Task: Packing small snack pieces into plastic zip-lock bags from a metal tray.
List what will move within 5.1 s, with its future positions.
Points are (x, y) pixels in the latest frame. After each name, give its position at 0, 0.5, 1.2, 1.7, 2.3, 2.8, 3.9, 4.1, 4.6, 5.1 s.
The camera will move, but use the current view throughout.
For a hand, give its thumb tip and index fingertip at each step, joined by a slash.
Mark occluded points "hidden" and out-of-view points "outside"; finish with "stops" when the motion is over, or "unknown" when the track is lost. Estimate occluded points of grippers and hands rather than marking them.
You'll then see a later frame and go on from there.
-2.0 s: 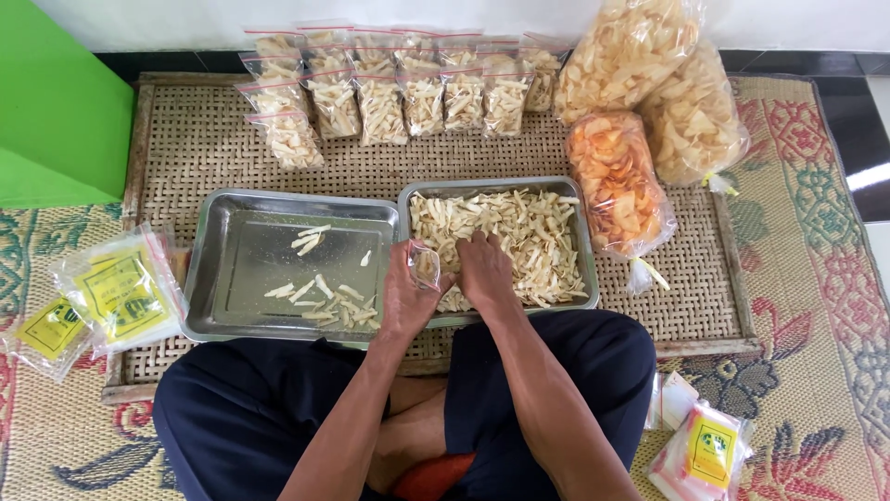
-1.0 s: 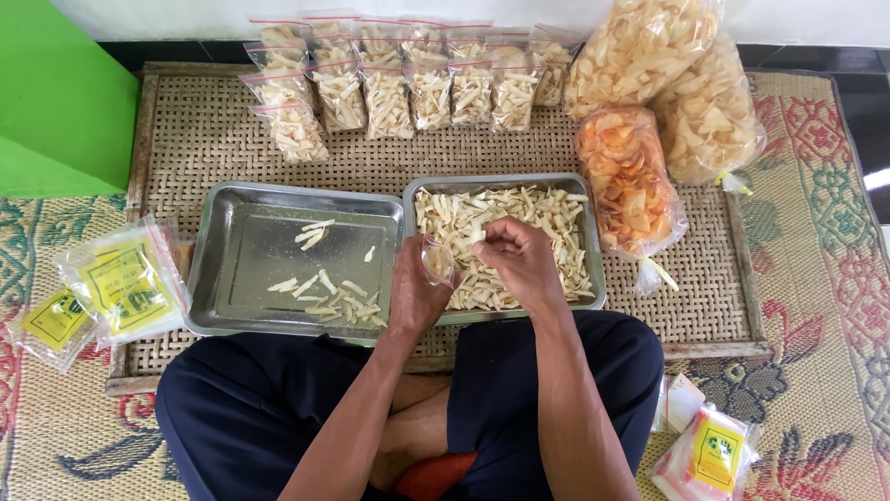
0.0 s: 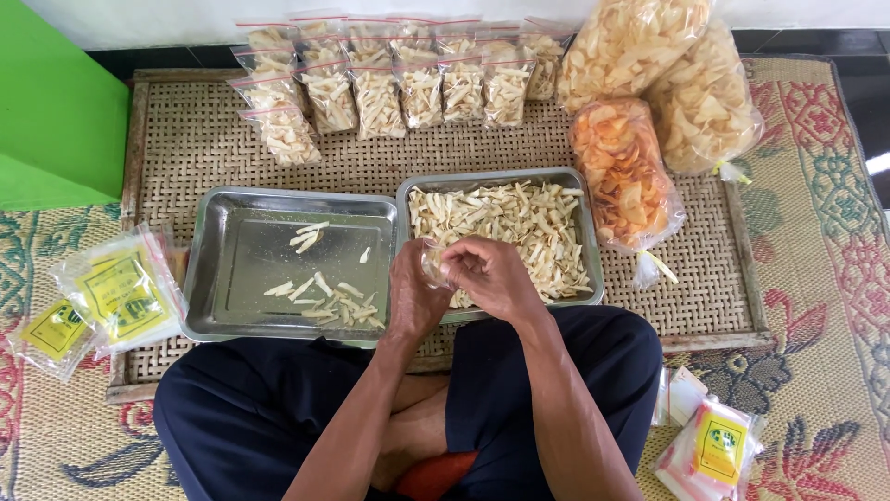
pinch of pale snack sticks: hidden hidden hidden hidden (475, 242) (444, 260) hidden hidden hidden hidden
pinch of pale snack sticks: hidden hidden hidden hidden hidden hidden hidden hidden (502, 239) (458, 251)
right hand: (448, 266)/(445, 263) (473, 255)/(475, 247) (477, 269)/(476, 258) (487, 265)/(478, 253) (459, 259)/(455, 247) (457, 272)/(446, 255) (488, 273)/(485, 270) (492, 257)/(487, 254) (498, 245)/(494, 235) (460, 254)/(456, 240)

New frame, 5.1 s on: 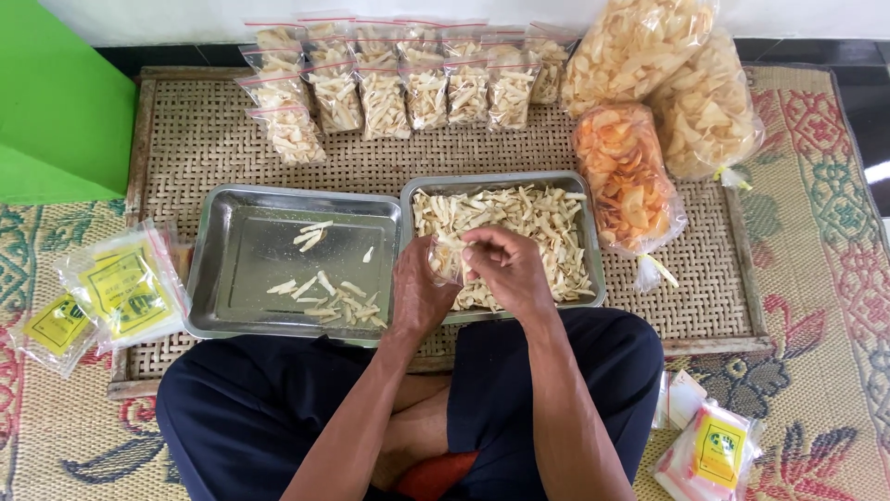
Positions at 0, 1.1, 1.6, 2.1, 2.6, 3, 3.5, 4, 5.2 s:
small clear zip-lock bag of snack sticks: (446, 260) (439, 260) (463, 244) (471, 237) (445, 235) (425, 231) (408, 210) (397, 212) (358, 206)
left hand: (461, 277)/(438, 244) (457, 272)/(431, 244) (472, 285)/(434, 254) (468, 260)/(462, 233) (442, 250)/(445, 217) (412, 250)/(417, 230) (380, 205)/(404, 201) (399, 251)/(400, 211) (379, 229)/(365, 197)
right hand: (465, 254)/(462, 240) (448, 273)/(446, 273) (498, 234)/(492, 234) (491, 269)/(479, 236) (467, 241)/(466, 229) (435, 230)/(449, 237) (406, 224)/(413, 196) (404, 201)/(407, 216) (458, 206)/(458, 200)

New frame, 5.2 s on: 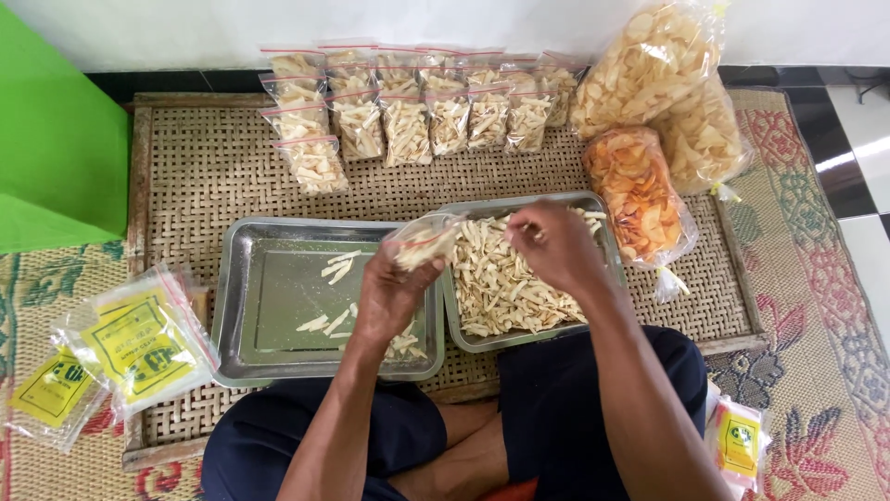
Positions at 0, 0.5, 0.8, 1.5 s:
small clear zip-lock bag of snack sticks: (424, 242) (420, 251) (442, 268) (438, 271)
left hand: (447, 264)/(431, 232) (453, 273)/(432, 229) (464, 283)/(455, 257) (459, 285)/(438, 241)
right hand: (511, 234)/(509, 229) (495, 289)/(501, 264) (493, 297)/(502, 280) (527, 262)/(530, 259)

